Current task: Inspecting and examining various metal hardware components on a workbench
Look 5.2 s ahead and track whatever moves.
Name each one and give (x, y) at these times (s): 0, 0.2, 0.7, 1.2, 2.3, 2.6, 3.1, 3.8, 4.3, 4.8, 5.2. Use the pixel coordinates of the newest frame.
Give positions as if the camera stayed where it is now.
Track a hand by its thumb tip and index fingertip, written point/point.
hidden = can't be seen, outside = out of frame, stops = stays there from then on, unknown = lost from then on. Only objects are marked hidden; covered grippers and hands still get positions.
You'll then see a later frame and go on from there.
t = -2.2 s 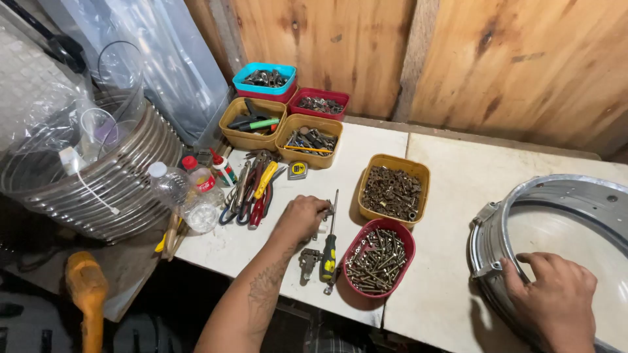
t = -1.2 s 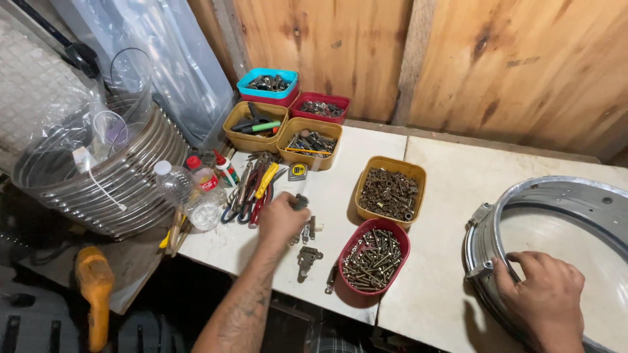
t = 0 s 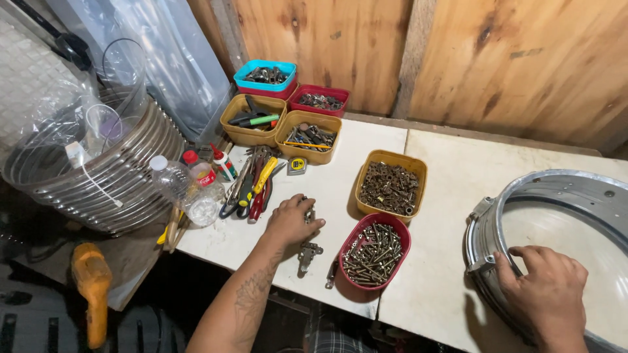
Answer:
metal snare strainer with lever: (298, 204) (299, 206) (302, 211) (309, 198) stops
chrome snare butt plate: (317, 217) (317, 217) (317, 217) (317, 217) (317, 217) (323, 221) (332, 229) (345, 240) (355, 234) (266, 202) hidden
left hand: (325, 222)/(313, 199) (326, 237)/(311, 203) (337, 262)/(321, 219) (322, 227)/(320, 208) (285, 233)/(281, 204) (321, 220)/(322, 209) (316, 220)/(334, 192) (339, 255)/(335, 208) (338, 237)/(342, 214) (275, 213)/(265, 189) (266, 223)/(282, 196)

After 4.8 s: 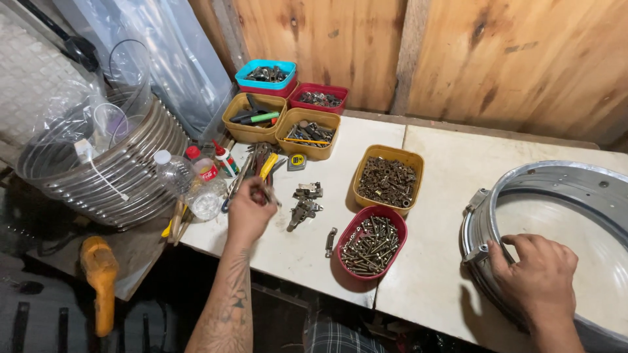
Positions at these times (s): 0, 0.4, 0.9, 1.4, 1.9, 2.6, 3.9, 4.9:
metal snare strainer with lever: (303, 211) (303, 211) (303, 211) (303, 211) (303, 211) (308, 210) (307, 215) (315, 217)
left hand: (275, 206)/(266, 182) (267, 217)/(283, 191) (299, 198)/(294, 185) (401, 231)/(390, 210) (405, 248)/(379, 211) (306, 225)/(297, 213) (296, 229)/(293, 222) (304, 227)/(297, 221)

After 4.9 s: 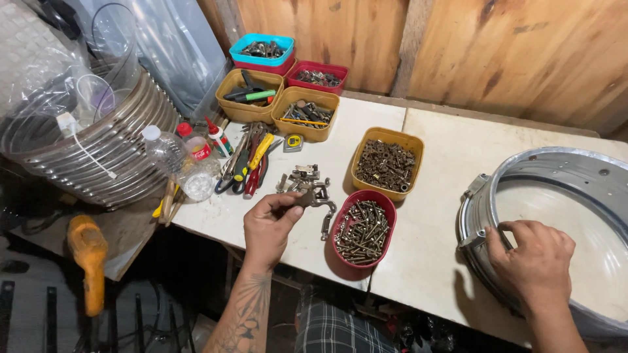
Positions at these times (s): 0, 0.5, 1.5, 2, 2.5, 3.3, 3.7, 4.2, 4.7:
metal snare strainer with lever: (312, 198) (338, 208) (304, 221) stops
metal snare strainer with lever: (306, 174) (306, 174) (306, 174) (312, 165) (283, 187) (287, 216) stops
left hand: (300, 208)/(293, 202) (315, 215)/(312, 215) (296, 173)/(297, 165) (300, 171)/(302, 165) (279, 199)/(273, 188) (283, 223)/(270, 212) (281, 233)/(287, 217) (275, 219)/(276, 208) (278, 194)/(289, 182)

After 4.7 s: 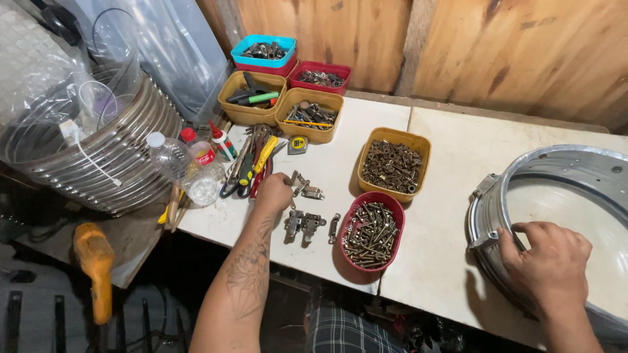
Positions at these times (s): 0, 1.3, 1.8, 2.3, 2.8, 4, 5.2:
left hand: (284, 198)/(295, 185) (285, 227)/(290, 210) (284, 225)/(292, 207) (285, 223)/(290, 215) (281, 218)/(284, 208) (282, 207)/(276, 200) (280, 217)/(273, 213)

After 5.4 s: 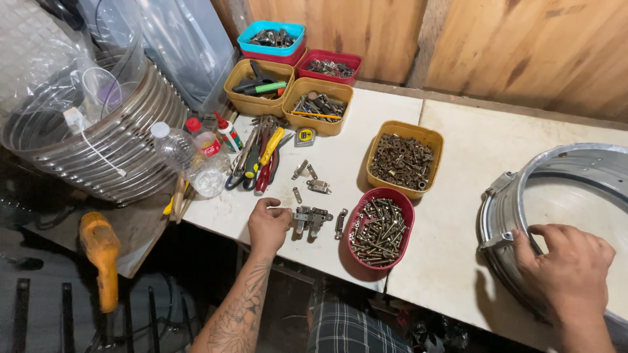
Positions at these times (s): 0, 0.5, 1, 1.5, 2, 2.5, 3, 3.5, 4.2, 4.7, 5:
metal snare strainer with lever: (301, 217) (301, 217) (301, 217) (301, 217) (301, 217) (301, 217) (301, 217) (301, 217) (302, 217) (300, 217) (368, 242)
flat metal strip with holes: (278, 208) (278, 207) (278, 208) (307, 212) (347, 219) (405, 293) (397, 285) (364, 282) (375, 262) (385, 261) (384, 262)
left hand: (287, 211)/(280, 206) (288, 211)/(281, 205) (288, 212)/(282, 205) (298, 208)/(288, 202) (343, 230)/(331, 219) (386, 287)/(381, 279) (375, 280)/(371, 277) (343, 276)/(338, 273) (304, 228)/(304, 238) (299, 240)/(300, 244) (361, 263)/(361, 267)
right hand: (520, 233)/(534, 230) (521, 232)/(536, 232) (520, 234)/(534, 230) (521, 234)/(537, 231) (519, 236)/(532, 230) (523, 232)/(536, 228) (413, 290)/(410, 292) (381, 282)/(378, 283) (387, 278)/(389, 270) (398, 273)/(398, 266) (403, 269)/(399, 262)

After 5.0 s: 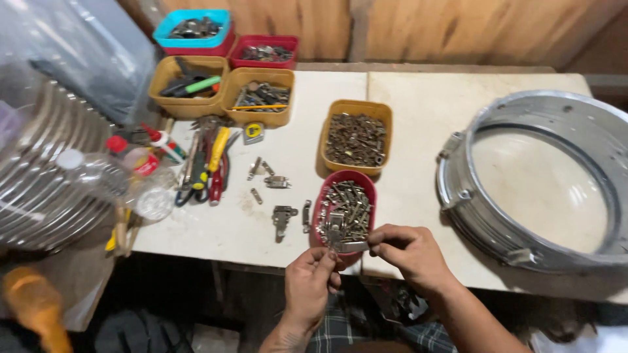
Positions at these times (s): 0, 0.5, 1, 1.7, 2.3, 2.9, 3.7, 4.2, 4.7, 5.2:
metal snare strainer with lever: (336, 230) (374, 240) (380, 244) (379, 245) (380, 245) (380, 245) (281, 227) (253, 223) stops
flat metal strip with holes: (355, 246) (378, 248) (380, 252) (381, 257) (380, 253) (380, 253) (390, 248) (382, 244) (426, 219) (495, 176)
left hand: (333, 253)/(334, 256) (370, 269)/(371, 271) (373, 272)/(375, 273) (374, 274)/(375, 275) (374, 275)/(375, 275) (374, 276)/(376, 277) (279, 246)/(279, 241) (250, 234)/(255, 239) (234, 233)/(239, 240) (312, 196)/(307, 189)
right hand: (374, 249)/(370, 243) (389, 258)/(391, 253) (393, 261)/(393, 255) (395, 266)/(397, 258) (392, 262)/(394, 255) (393, 263)/(395, 257) (407, 261)/(410, 253) (399, 256)/(402, 247) (445, 234)/(449, 223) (506, 190)/(513, 186)

